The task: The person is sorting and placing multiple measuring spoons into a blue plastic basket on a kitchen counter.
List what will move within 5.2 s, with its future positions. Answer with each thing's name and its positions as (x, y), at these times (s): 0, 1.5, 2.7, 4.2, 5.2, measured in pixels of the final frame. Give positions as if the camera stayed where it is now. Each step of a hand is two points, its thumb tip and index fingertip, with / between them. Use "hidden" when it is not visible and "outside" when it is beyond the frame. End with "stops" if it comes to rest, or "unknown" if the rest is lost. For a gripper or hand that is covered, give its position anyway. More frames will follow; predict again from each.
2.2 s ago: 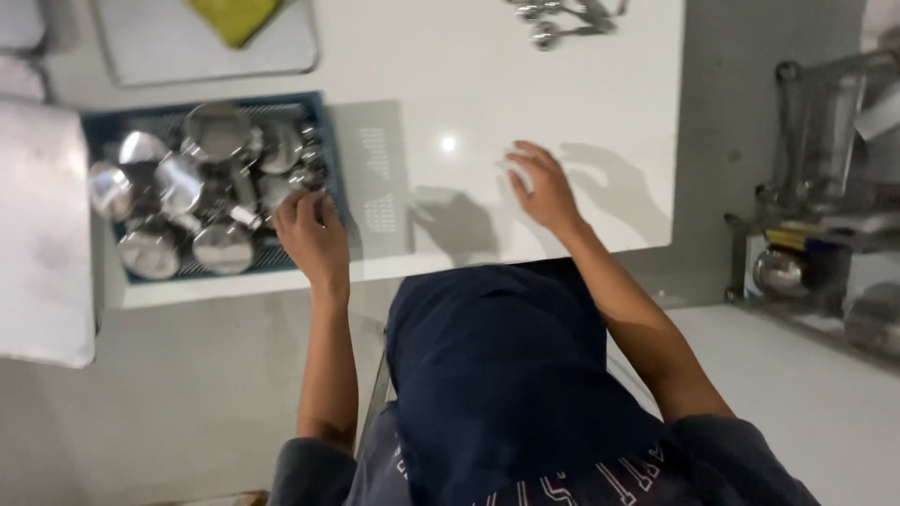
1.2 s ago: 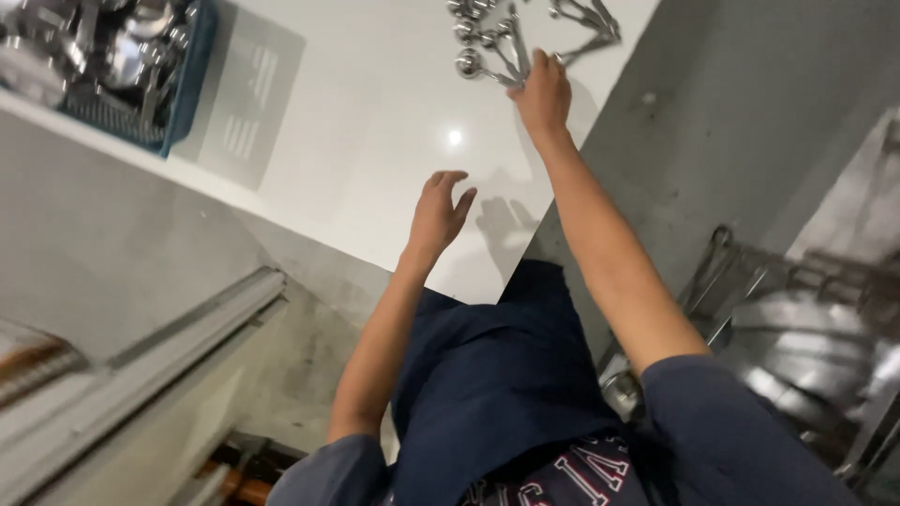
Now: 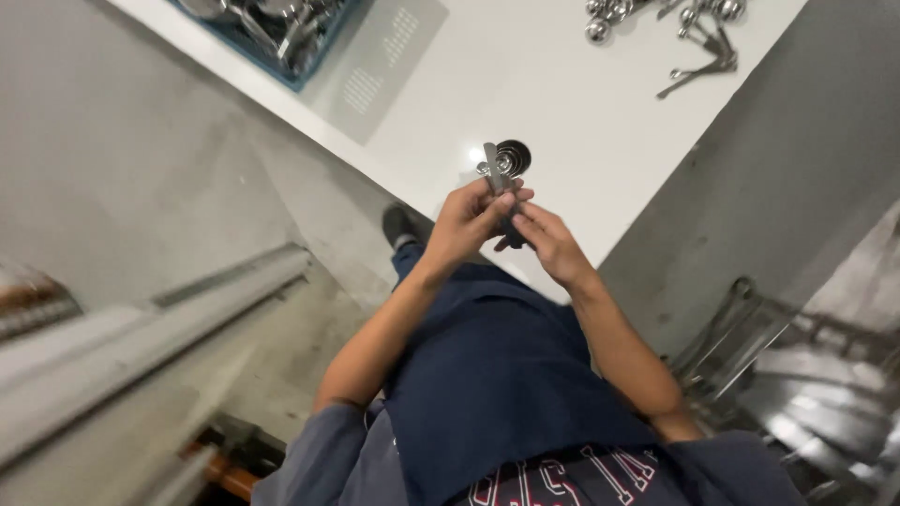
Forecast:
steel measuring spoon set: (505, 186) (451, 105) (454, 81) (432, 75) (396, 71)
left hand: (510, 195)/(522, 186) (388, 67)/(397, 81) (412, 74)/(426, 51) (428, 48)/(411, 43) (377, 68)/(371, 59)
right hand: (515, 215)/(490, 210) (440, 113)/(437, 104) (428, 93)/(429, 70) (401, 97)/(401, 89) (370, 111)/(374, 83)

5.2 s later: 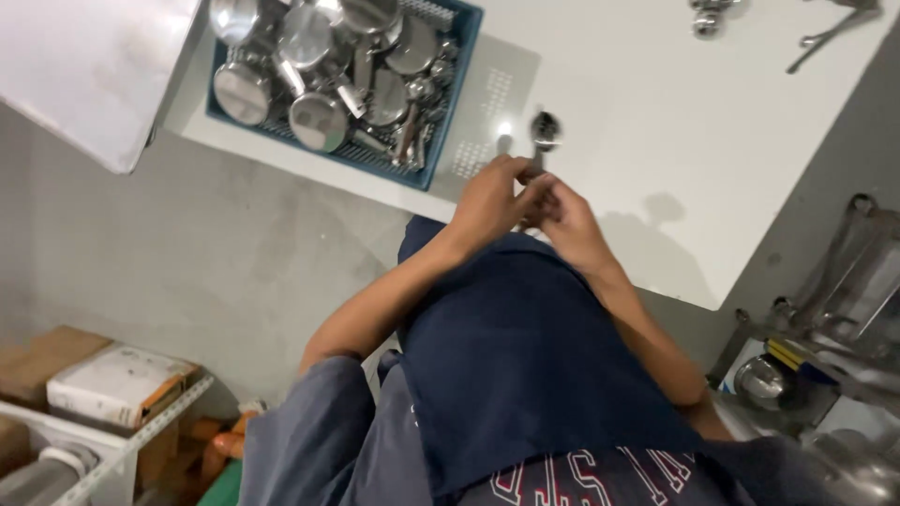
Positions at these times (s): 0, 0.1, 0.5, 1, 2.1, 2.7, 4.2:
steel measuring spoon set: (540, 157) (490, 150) (414, 120) (418, 107) hidden hidden hidden
steel measuring spoon set: (838, 25) (838, 25) (838, 25) (838, 25) (838, 25) (838, 25) outside
left hand: (547, 177)/(529, 164) (508, 171)/(494, 169) (415, 127)/(408, 124) (415, 145)/(410, 112) (815, 246)/(828, 223) outside outside
right hand: (532, 209)/(526, 179) (495, 207)/(488, 178) (407, 171)/(416, 139) (426, 171)/(429, 148) outside outside outside

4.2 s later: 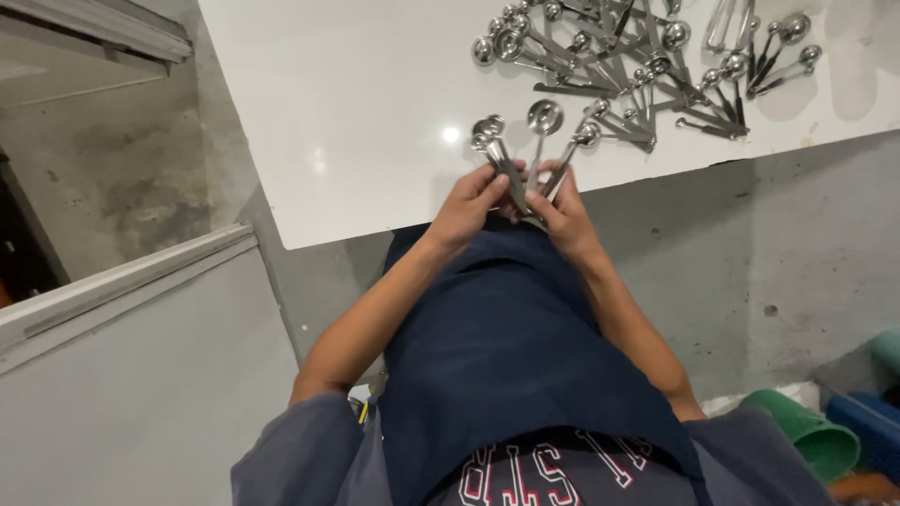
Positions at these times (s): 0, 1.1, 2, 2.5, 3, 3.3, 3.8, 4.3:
steel measuring spoon set: (529, 163) (472, 149) (471, 153) (472, 150) (455, 157) (401, 122) (398, 124) (371, 119)
left hand: (506, 177)/(528, 171) (437, 155)/(437, 152) (439, 153)/(457, 147) (439, 154)/(444, 152) (437, 141)/(452, 149) (385, 114)/(399, 115) (384, 128)/(396, 122) (350, 109)/(366, 104)
right hand: (531, 195)/(536, 171) (462, 179)/(457, 154) (458, 171)/(459, 155) (464, 172)/(469, 164) (460, 170)/(465, 161) (488, 159)/(477, 161) (434, 188)/(426, 177) (466, 201)/(442, 198)

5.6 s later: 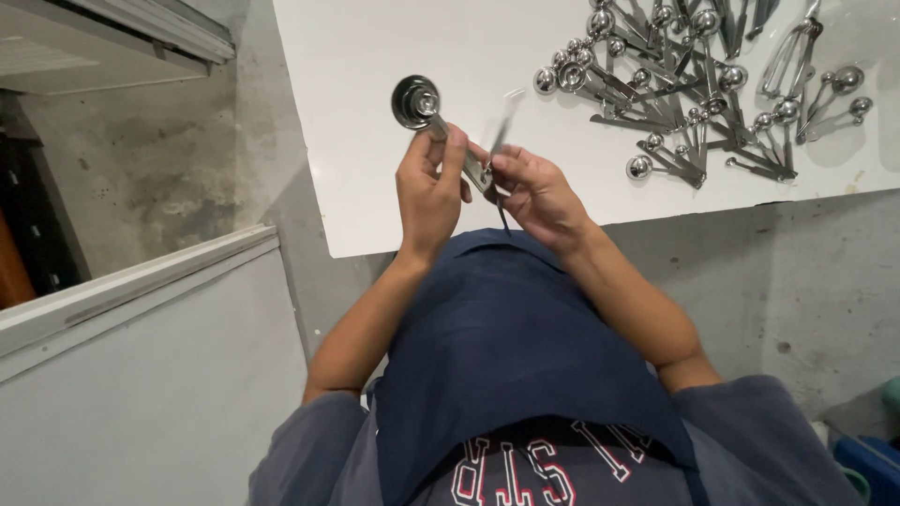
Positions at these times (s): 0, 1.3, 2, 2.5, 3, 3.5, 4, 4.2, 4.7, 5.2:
steel measuring spoon set: (450, 141) (458, 136) (455, 141) (415, 209) (202, 292) (183, 205) (161, 67) (187, 23) outside outside
left hand: (462, 135)/(469, 136) (458, 136)/(477, 131) (455, 143)/(471, 135) (403, 205)/(423, 193) (207, 281)/(238, 262) (203, 218)/(222, 207) (177, 87)/(193, 74) (159, 38)/(188, 42) outside outside
right hand: (500, 155)/(488, 151) (486, 208)/(489, 152) (517, 236)/(514, 221) (486, 248)/(486, 242) (259, 328)/(251, 332) (200, 225)/(198, 205) (154, 126)/(152, 104) (176, 56)/(194, 49) outside outside

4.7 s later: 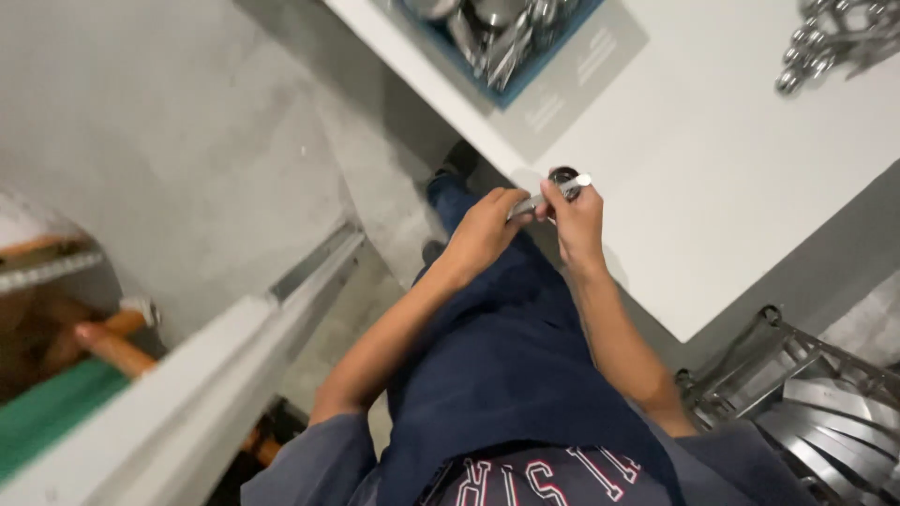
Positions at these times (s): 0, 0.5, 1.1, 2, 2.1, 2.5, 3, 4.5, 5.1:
steel measuring spoon set: (548, 195) outside outside hidden hidden hidden hidden hidden hidden
left hand: (524, 212)/(523, 197) (570, 3)/outside outside outside outside (632, 103)/(643, 80) (850, 283)/(872, 274) outside outside
right hand: (547, 181)/(549, 173) outside (550, 26)/outside (590, 221)/(599, 213) (601, 249)/(608, 241) (671, 311)/(677, 300) (867, 305)/(880, 292) (886, 59)/outside outside

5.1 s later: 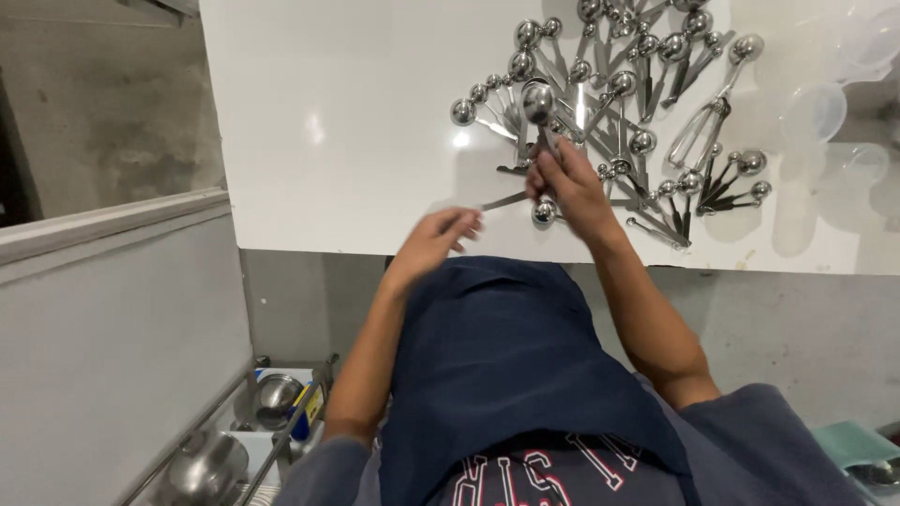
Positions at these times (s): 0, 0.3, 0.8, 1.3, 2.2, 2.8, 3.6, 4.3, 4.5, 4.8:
steel measuring spoon set: (544, 138) (511, 156) (476, 158) (412, 158) (406, 160) (388, 152) (388, 174) (342, 193) (310, 203) (247, 221)
left hand: (466, 215)/(475, 211) (448, 191)/(478, 193) (384, 180)/(400, 204) (412, 163)/(429, 153) (407, 165)/(428, 154) (385, 145)/(408, 147) (389, 176)/(415, 168) (334, 198)/(371, 183) (294, 208)/(335, 197) (252, 235)/(263, 220)
right hand: (542, 156)/(532, 162) (491, 187)/(481, 152) (453, 168)/(467, 134) (429, 196)/(434, 155) (430, 179)/(429, 160) (423, 209)/(419, 182) (417, 202)/(407, 203) (349, 183)/(347, 171) (309, 201)/(315, 162) (271, 248)/(269, 225)

